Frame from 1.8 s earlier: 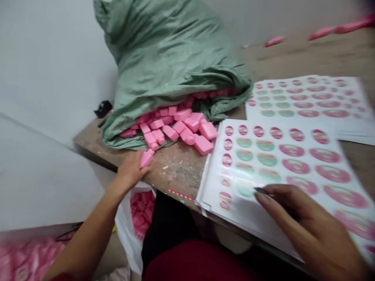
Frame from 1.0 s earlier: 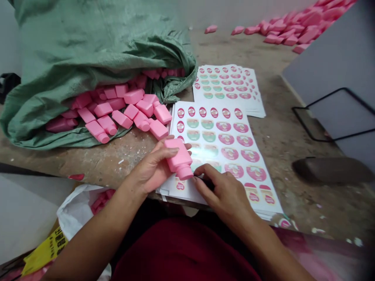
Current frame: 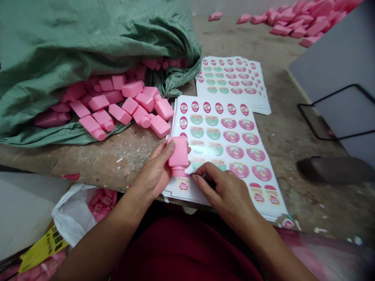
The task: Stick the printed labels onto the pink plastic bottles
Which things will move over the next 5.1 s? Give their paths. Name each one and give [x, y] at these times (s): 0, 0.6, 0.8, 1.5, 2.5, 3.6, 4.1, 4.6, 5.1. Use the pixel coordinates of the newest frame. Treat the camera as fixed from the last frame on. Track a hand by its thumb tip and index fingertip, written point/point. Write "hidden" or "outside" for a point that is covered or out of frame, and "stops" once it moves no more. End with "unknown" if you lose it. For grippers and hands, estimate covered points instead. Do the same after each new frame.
pink plastic bottle: [178, 155] [177, 155] [181, 156] [196, 174] [197, 177] [193, 177] [195, 175] [198, 178] [193, 177]
black tweezers: [205, 179] [216, 180] hidden hidden hidden [225, 176] [227, 173] [230, 175] [223, 173]
pink and cream printed label: [183, 184] [187, 181] [197, 179] [200, 172] [199, 172] [199, 177] [202, 175] [202, 177] [198, 177]
left hand: [176, 139]/[181, 139] [182, 147]/[184, 139] [187, 149]/[184, 139] [187, 142]/[199, 144] [213, 178]/[194, 156] [206, 176]/[187, 152] stops
right hand: [195, 176]/[198, 179] [196, 175]/[207, 184] [209, 170]/[221, 180] [211, 162]/[223, 173] [224, 155]/[225, 164] [207, 177]/[206, 174] [208, 172]/[210, 173] [224, 170]/[212, 168] [214, 169]/[206, 168]

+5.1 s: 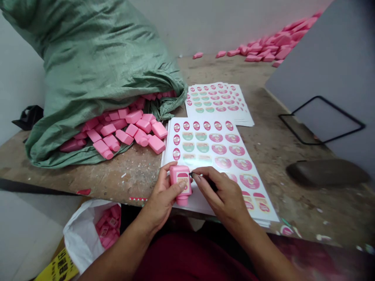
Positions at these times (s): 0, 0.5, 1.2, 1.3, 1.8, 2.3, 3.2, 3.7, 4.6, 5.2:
pink and cream printed label: [183, 183] [183, 183] [183, 183] [184, 183] [190, 185] [190, 186] [187, 185] [190, 190] [184, 190] [184, 190]
left hand: [188, 180]/[178, 164] [188, 180]/[178, 164] [188, 181]/[178, 165] [188, 181]/[178, 165] [195, 191]/[178, 168] [196, 194]/[179, 170] [191, 189]/[177, 169] [187, 183]/[180, 168] [180, 177]/[176, 168] [177, 175]/[174, 169]
right hand: [196, 176]/[191, 176] [198, 176]/[193, 175] [200, 177]/[193, 172] [198, 178]/[195, 173] [195, 179]/[196, 181] [196, 180]/[197, 184] [195, 182]/[195, 186] [192, 179]/[195, 184] [186, 184]/[190, 184] [190, 183]/[192, 187]

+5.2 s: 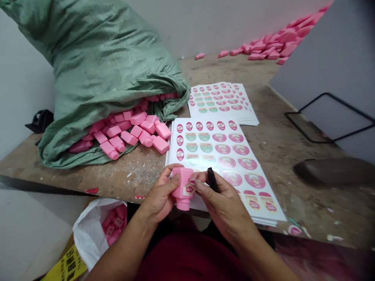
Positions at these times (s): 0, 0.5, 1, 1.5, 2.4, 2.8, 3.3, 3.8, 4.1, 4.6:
black tweezers: [212, 180] [235, 173] [219, 179] [211, 182] [209, 180] [209, 179] [209, 178] [209, 177] [208, 178] [206, 179]
pink and cream printed label: [189, 188] [207, 177] [199, 185] [193, 187] stops
left hand: [182, 174]/[179, 168] [177, 172]/[177, 166] [181, 169]/[183, 165] [178, 166]/[185, 164] [179, 168]/[185, 165] [180, 168]/[186, 165] [183, 171]/[184, 167] [182, 171]/[185, 166] [183, 170]/[185, 166] [191, 179]/[185, 166]
right hand: [195, 182]/[197, 185] [215, 170]/[221, 173] [199, 178]/[203, 155] [195, 179]/[198, 157] [193, 176]/[197, 156] [194, 176]/[197, 156] [193, 176]/[195, 157] stops

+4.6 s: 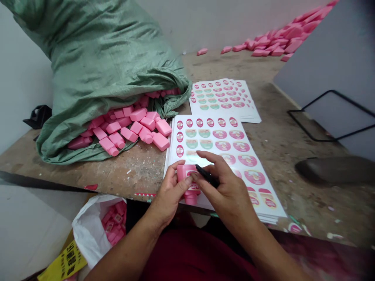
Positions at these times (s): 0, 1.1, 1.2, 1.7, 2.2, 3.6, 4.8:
pink plastic bottle: [188, 183] [184, 181] [184, 181] [130, 207] hidden hidden hidden
pink plastic bottle: [108, 147] [108, 147] [108, 147] [108, 147] [107, 148] [181, 143] [182, 153]
black tweezers: [207, 176] [220, 173] [222, 180] [215, 194] hidden [197, 166] hidden
pink and cream printed label: [192, 181] [185, 179] [184, 178] [129, 208] hidden hidden hidden
pink and cream printed label: hidden hidden hidden [180, 169] [180, 169] [180, 169] [197, 171]
left hand: [192, 175]/[186, 163] [183, 167]/[179, 165] [180, 166]/[178, 166] [130, 189]/[139, 184] [111, 149]/[108, 141] [185, 137]/[187, 135] [187, 148]/[181, 138]
right hand: [196, 173]/[195, 154] [204, 171]/[204, 172] [206, 178]/[205, 178] [204, 195]/[201, 188] unknown

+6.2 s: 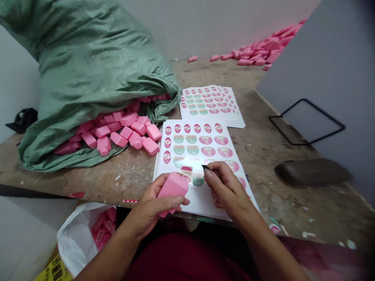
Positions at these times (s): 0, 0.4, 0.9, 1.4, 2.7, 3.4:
pink plastic bottle: [173, 192] [173, 189] [182, 188] [180, 187] hidden hidden
black tweezers: [209, 170] [227, 170] [206, 178] [203, 178] [270, 207] [236, 199]
pink and cream printed label: [186, 173] [202, 171] [185, 187] [183, 186] hidden hidden
left hand: [186, 196]/[182, 180] [188, 192]/[181, 176] [172, 169]/[177, 165] [172, 170]/[175, 166] unknown
right hand: [202, 172]/[205, 174] [204, 168]/[210, 173] [186, 177]/[192, 184] [184, 176]/[192, 185] [246, 199]/[247, 198] [228, 194]/[228, 199]

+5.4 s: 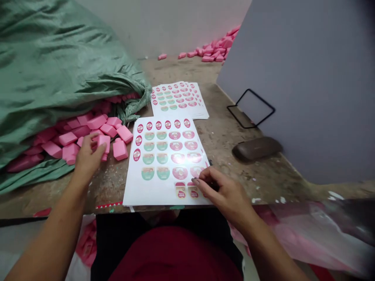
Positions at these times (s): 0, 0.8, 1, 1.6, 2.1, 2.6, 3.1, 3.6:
pink plastic bottle: [104, 145] [163, 170] [168, 178] [169, 186] [169, 185] [163, 194] hidden hidden
black tweezers: [211, 184] hidden hidden hidden hidden [183, 179] [204, 167] [221, 181]
pink and cream printed label: hidden [196, 180] [184, 186] [174, 184] [173, 184] [167, 190] hidden hidden
left hand: [109, 142]/[102, 132] [164, 166]/[159, 158] [165, 164]/[163, 157] [164, 167]/[166, 164] [174, 175]/[166, 164] [179, 194]/[165, 171] [92, 183]/[101, 167] [121, 154]/[121, 143]
right hand: [196, 180]/[202, 184] [200, 175]/[209, 182] [190, 178]/[196, 179] [178, 177]/[185, 181] [177, 176]/[184, 180] [169, 179]/[174, 167] [199, 164]/[194, 162] [210, 178]/[209, 181]

